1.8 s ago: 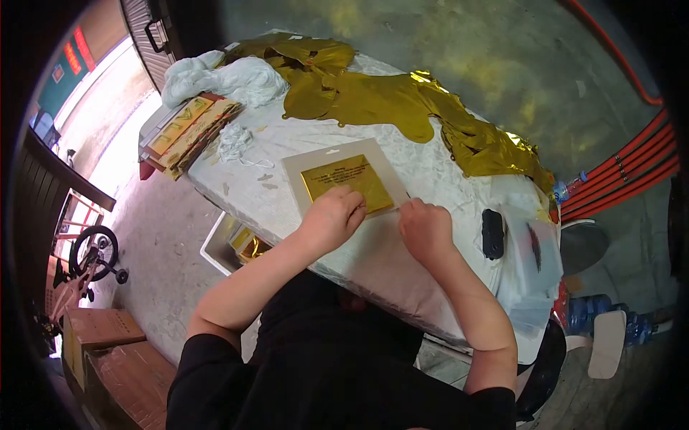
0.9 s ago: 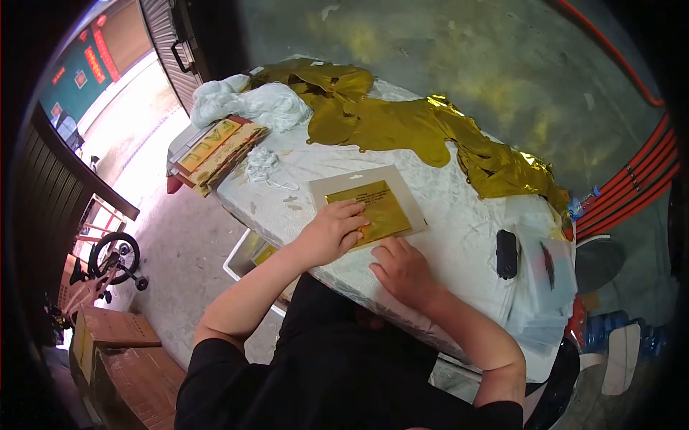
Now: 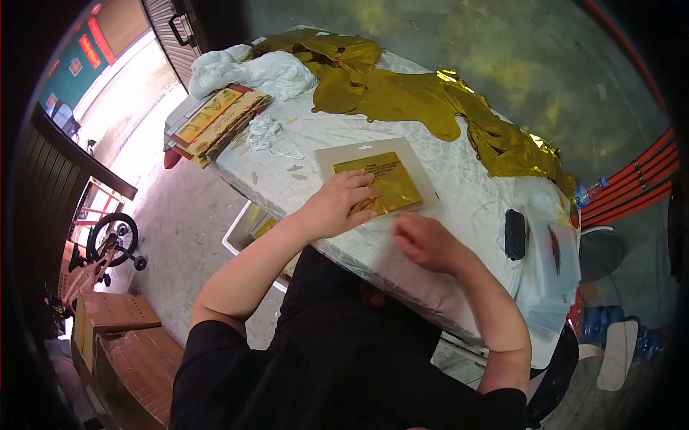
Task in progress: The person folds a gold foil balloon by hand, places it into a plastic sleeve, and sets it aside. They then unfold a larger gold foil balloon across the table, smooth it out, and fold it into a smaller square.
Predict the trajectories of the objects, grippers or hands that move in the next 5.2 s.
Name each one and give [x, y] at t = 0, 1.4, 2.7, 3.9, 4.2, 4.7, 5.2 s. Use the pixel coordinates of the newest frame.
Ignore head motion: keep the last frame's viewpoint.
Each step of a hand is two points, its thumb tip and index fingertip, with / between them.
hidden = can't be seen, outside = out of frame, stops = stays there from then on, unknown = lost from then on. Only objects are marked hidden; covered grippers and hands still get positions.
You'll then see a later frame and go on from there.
plastic sleeve with folded gold balloon: [377, 182] [384, 199] [370, 205] [405, 176] [416, 166] [279, 199] [264, 265]
left hand: [370, 214]/[375, 193] [348, 237]/[348, 232] [323, 239]/[317, 211] [354, 182]/[358, 179] [347, 190]/[358, 168] [232, 199]/[241, 198] [238, 264]/[244, 263]
right hand: [400, 239]/[400, 234] [439, 252]/[440, 234] [434, 219]/[439, 217] [440, 214]/[438, 209] [445, 216]/[440, 207] [424, 226]/[422, 223] [429, 213]/[424, 214]

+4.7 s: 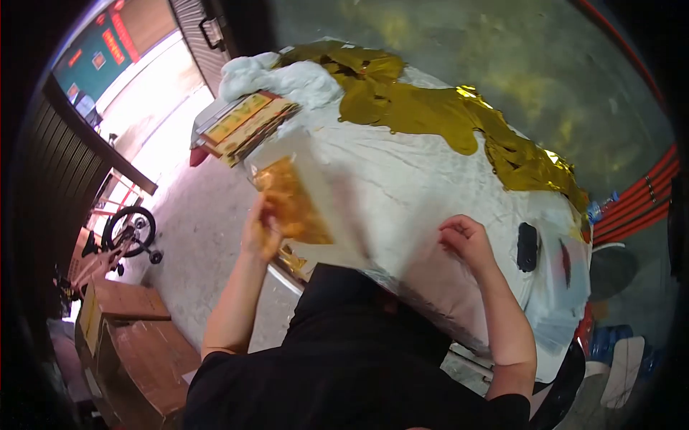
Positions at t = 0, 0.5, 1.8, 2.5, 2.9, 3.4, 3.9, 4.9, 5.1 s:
plastic sleeve with folded gold balloon: [304, 201] [281, 267] hidden hidden hidden hidden hidden hidden hidden
gold foil letter A balloon: hidden hidden [361, 78] [361, 78] [365, 73] [390, 36] [463, 70] [437, 161] [431, 157]
left hand: [258, 198]/[267, 198] [256, 264]/[261, 265] [364, 122]/[361, 117] [362, 100]/[357, 103] [369, 111]/[365, 95] [372, 118]/[365, 103] [370, 119]/[366, 100] [386, 82]/[385, 78] [361, 55]/[360, 55]
right hand: [440, 234]/[439, 231] [445, 222]/[441, 222] [411, 169]/[419, 153] [375, 106]/[379, 93] [381, 63]/[380, 72] outside [585, 91]/[579, 80] [486, 234]/[481, 223] [452, 182]/[449, 167]

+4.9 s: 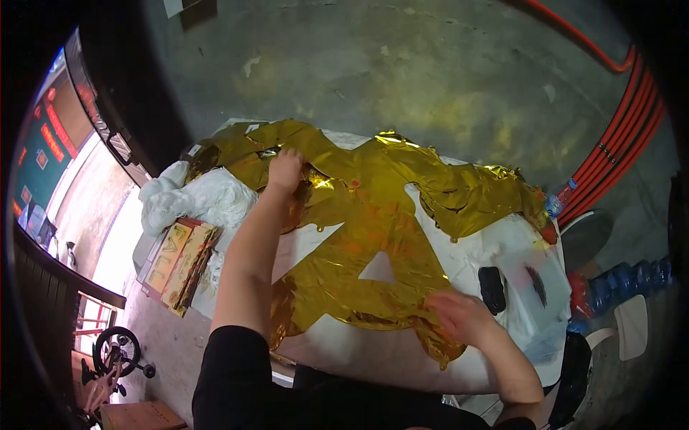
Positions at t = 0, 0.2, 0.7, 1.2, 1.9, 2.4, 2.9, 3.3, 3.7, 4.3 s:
gold foil letter A balloon: [371, 258] [365, 253] [364, 280] [378, 277] stops
gold foil letter balloon: [371, 167] [371, 167] [371, 167] [359, 181] [355, 178] [362, 177] [450, 88] [502, 55] [541, 96] [397, 255]
left hand: [298, 164]/[297, 159] [265, 141]/[264, 140] [272, 187]/[270, 171] [296, 203]/[294, 190] [303, 204]/[304, 194] [329, 223]/[327, 210] unknown
right hand: [442, 313]/[434, 304] [393, 273]/[386, 258] [365, 274]/[363, 249] [328, 218]/[335, 214] [336, 194]/[339, 198] [343, 199]/[344, 194] [458, 26]/[458, 17] [569, 7]/outside unknown

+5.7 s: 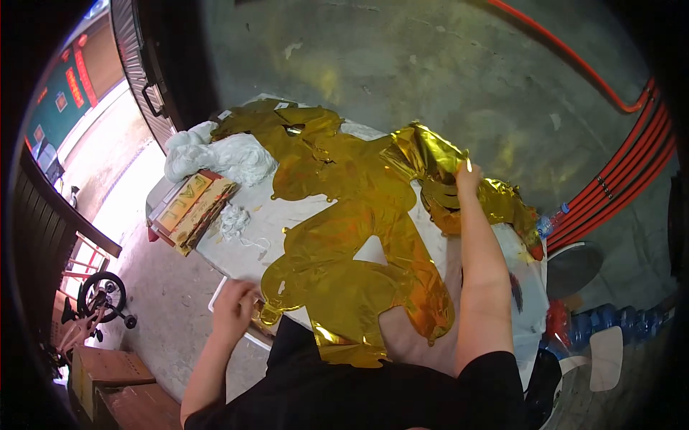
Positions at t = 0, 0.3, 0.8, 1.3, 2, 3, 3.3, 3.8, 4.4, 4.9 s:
gold foil letter A balloon: [404, 253] [406, 282] [399, 279] [423, 281] stops
gold foil letter balloon: [339, 269] [339, 269] [363, 259] [358, 261] hidden [367, 257] [373, 256] stops
gold foil letter balloon: [487, 204] [487, 204] [487, 204] [487, 204] [487, 204] [487, 204] [487, 204] [476, 200] [475, 206] [473, 208]
left hand: [250, 294]/[250, 289] [287, 280]/[287, 263] [310, 287]/[304, 257] [305, 306]/[303, 278] [299, 310]/[298, 282] [354, 221]/[357, 217] stops
right hand: [462, 162]/[466, 164] [374, 217]/[377, 202] [369, 236]/[383, 210] [345, 250]/[356, 222] unknown

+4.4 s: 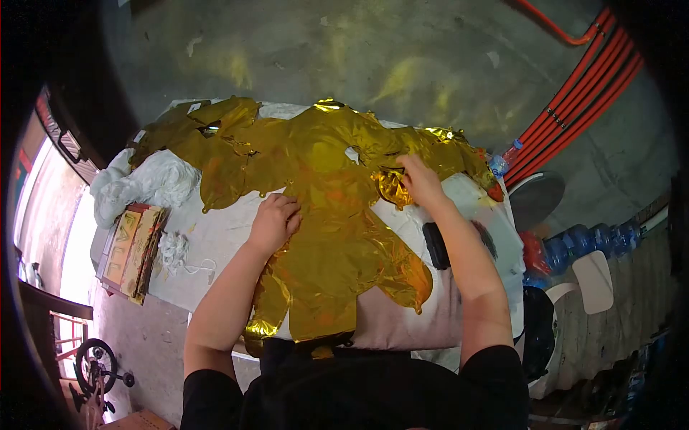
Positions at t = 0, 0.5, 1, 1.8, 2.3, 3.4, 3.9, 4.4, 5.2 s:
gold foil letter balloon: [420, 159] [418, 162] [419, 159] [415, 157] [419, 158] [418, 161] [423, 159] [483, 103] [401, 115]
right hand: [406, 176]/[403, 165] [389, 204]/[398, 203] [393, 191]/[402, 195] [383, 180]/[387, 172] [390, 152]/[392, 164] [392, 186]/[392, 183] [392, 185]/[392, 182] [524, 49]/[524, 43] [457, 123]/[440, 102]

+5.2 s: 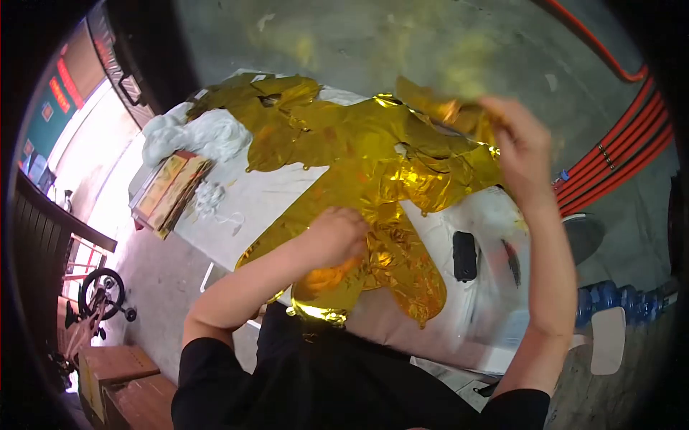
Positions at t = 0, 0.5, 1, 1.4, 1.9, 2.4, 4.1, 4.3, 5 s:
gold foil letter balloon: [447, 113] [348, 236] [340, 240] [336, 246] [332, 249] [335, 250] [339, 247] stops
left hand: [360, 248]/[364, 231] [312, 253]/[319, 228] [310, 252]/[316, 215] [310, 254]/[317, 215] [284, 275]/[289, 261] [285, 295]/[289, 280] [307, 257]/[312, 240] stops
right hand: [496, 124]/[481, 100] [365, 287]/[351, 273] [334, 252]/[337, 219] unknown

